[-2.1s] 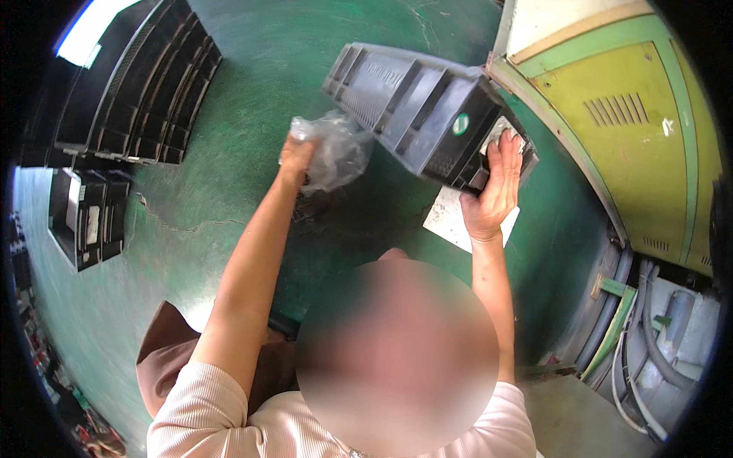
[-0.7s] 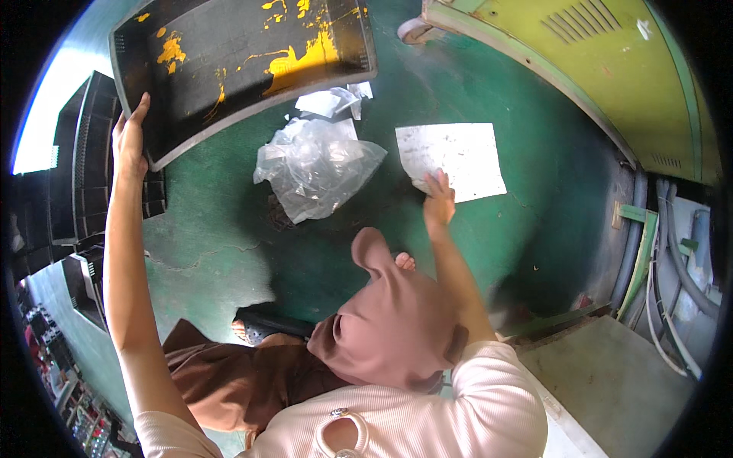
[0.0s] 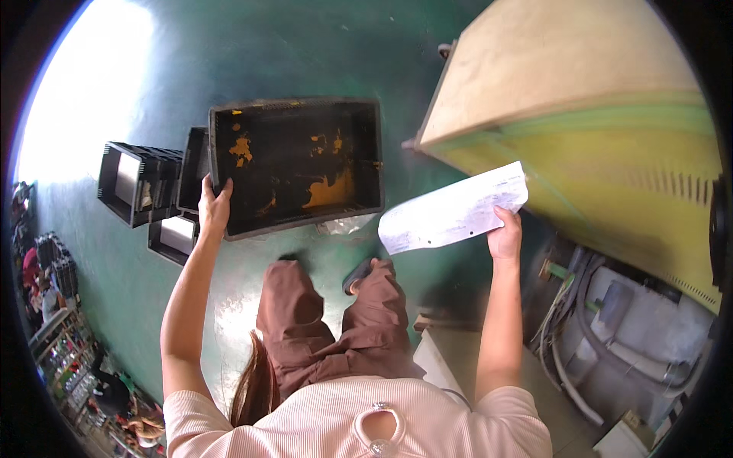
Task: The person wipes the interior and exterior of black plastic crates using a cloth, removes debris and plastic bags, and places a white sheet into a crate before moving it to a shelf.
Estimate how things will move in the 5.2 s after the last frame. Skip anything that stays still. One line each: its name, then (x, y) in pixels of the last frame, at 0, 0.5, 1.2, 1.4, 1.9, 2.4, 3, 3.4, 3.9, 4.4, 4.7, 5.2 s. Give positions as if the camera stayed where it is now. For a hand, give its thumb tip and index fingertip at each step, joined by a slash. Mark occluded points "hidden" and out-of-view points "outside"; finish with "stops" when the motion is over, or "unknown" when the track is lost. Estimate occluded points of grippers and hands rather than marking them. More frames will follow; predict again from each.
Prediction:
black plastic crate with yellow paint stains: (295, 166) (297, 24) outside outside outside hidden outside outside outside outside hidden hidden
white paper sheet with two holes: (454, 210) outside outside outside outside outside outside outside outside outside outside hidden
left hand: (229, 178)/(215, 172) (248, 53)/(237, 63) outside outside outside unknown
right hand: (497, 208)/(495, 190) outside outside outside outside outside unknown

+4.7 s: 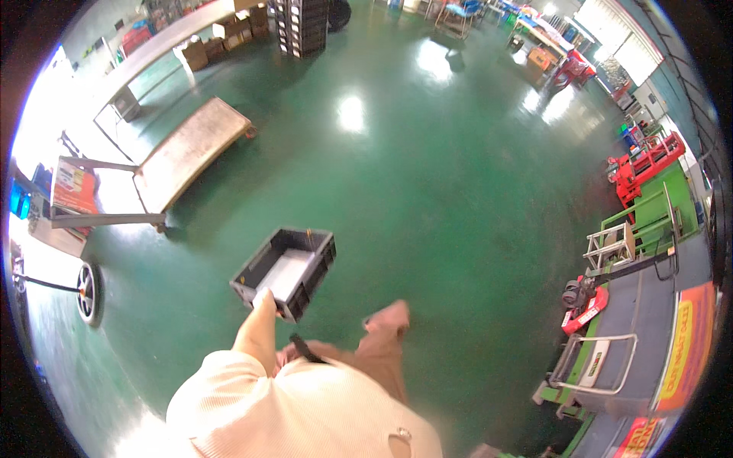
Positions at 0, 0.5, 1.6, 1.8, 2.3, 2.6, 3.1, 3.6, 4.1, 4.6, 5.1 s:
black plastic crate with yellow paint stains: (285, 273) (370, 152) (496, 89) (510, 87) (536, 87) (546, 89) (557, 95) (573, 105) (590, 109) (611, 124) (618, 132)
white paper sheet with two holes: (285, 274) hidden (495, 89) (509, 86) (535, 87) (546, 89) (557, 96) (573, 105) (590, 110) (611, 125) (618, 132)
left hand: (269, 290)/(272, 294) (346, 152)/(349, 168) (494, 84)/(493, 89) (508, 84)/(507, 89) (533, 86)/(532, 89) (544, 85)/(544, 87) (556, 93)/(556, 95) (572, 101)/(571, 103) (588, 105)/(587, 105) (607, 117)/(606, 116) (613, 125)/(612, 124)
right hand: (416, 429)/(413, 432) (503, 95)/(497, 89) (563, 166)/(562, 172) (566, 175)/(565, 179) (589, 108)/(589, 109) (581, 132)/(580, 134) (597, 123)/(597, 125) (601, 143)/(602, 143) (609, 130)/(609, 131) (617, 131)/(615, 135) (623, 136)/(621, 139)

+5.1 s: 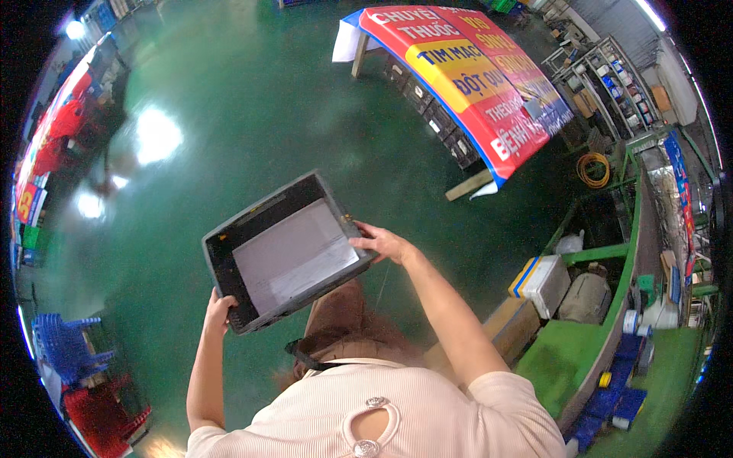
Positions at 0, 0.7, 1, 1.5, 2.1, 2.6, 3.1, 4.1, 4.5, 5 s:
black plastic crate with yellow paint stains: (290, 252) (382, 131) (396, 141) (399, 132) (467, 116) (481, 107) (488, 104) hidden hidden hidden
white paper sheet with two holes: (294, 256) (383, 132) (397, 141) (399, 132) hidden hidden hidden hidden hidden hidden
white foam box lid: (553, 286) (553, 286) (553, 286) (553, 286) (553, 286) (553, 286) (553, 286) (553, 286) (553, 286) (545, 271)
left hand: (234, 303)/(229, 286) (346, 141)/(342, 133) (363, 150)/(360, 142) (361, 132)/(358, 131) (364, 153)/(365, 150) (360, 161)/(360, 158) (352, 167)/(352, 166) (352, 166)/(353, 168) (377, 153)/(380, 152) (450, 219)/(455, 222)
right hand: (350, 243)/(354, 222) (413, 140)/(415, 135) (428, 151)/(430, 146) (442, 149)/(442, 149) (484, 133)/(488, 130) (498, 119)/(500, 118) (498, 113)/(499, 112) (419, 171)/(419, 169) (462, 255)/(465, 257) (538, 271)/(549, 270)

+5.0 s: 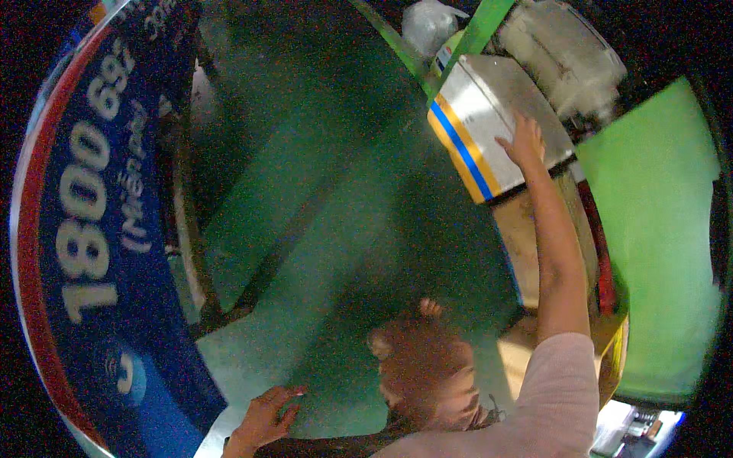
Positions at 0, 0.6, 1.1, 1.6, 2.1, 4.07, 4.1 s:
white foam box lid: (506, 117) (576, 87) (572, 216) (580, 215) (580, 203) stops
printed paper sheets with a photo: hidden (522, 114) (522, 114) (522, 114) (521, 121) (540, 97) (539, 96)
left hand: (295, 407)/(303, 391) (299, 227)/(313, 198) (395, 105)/(406, 101) (504, 112)/(512, 115) (506, 138)/(515, 138) (527, 76)/(523, 70) (526, 74)/(522, 68)
right hand: (501, 138)/(514, 111) (596, 116)/(601, 104) (596, 283)/(610, 273) (563, 254)/(574, 240) (519, 171)/(522, 158) (553, 126)/(565, 116) (546, 130)/(561, 121)

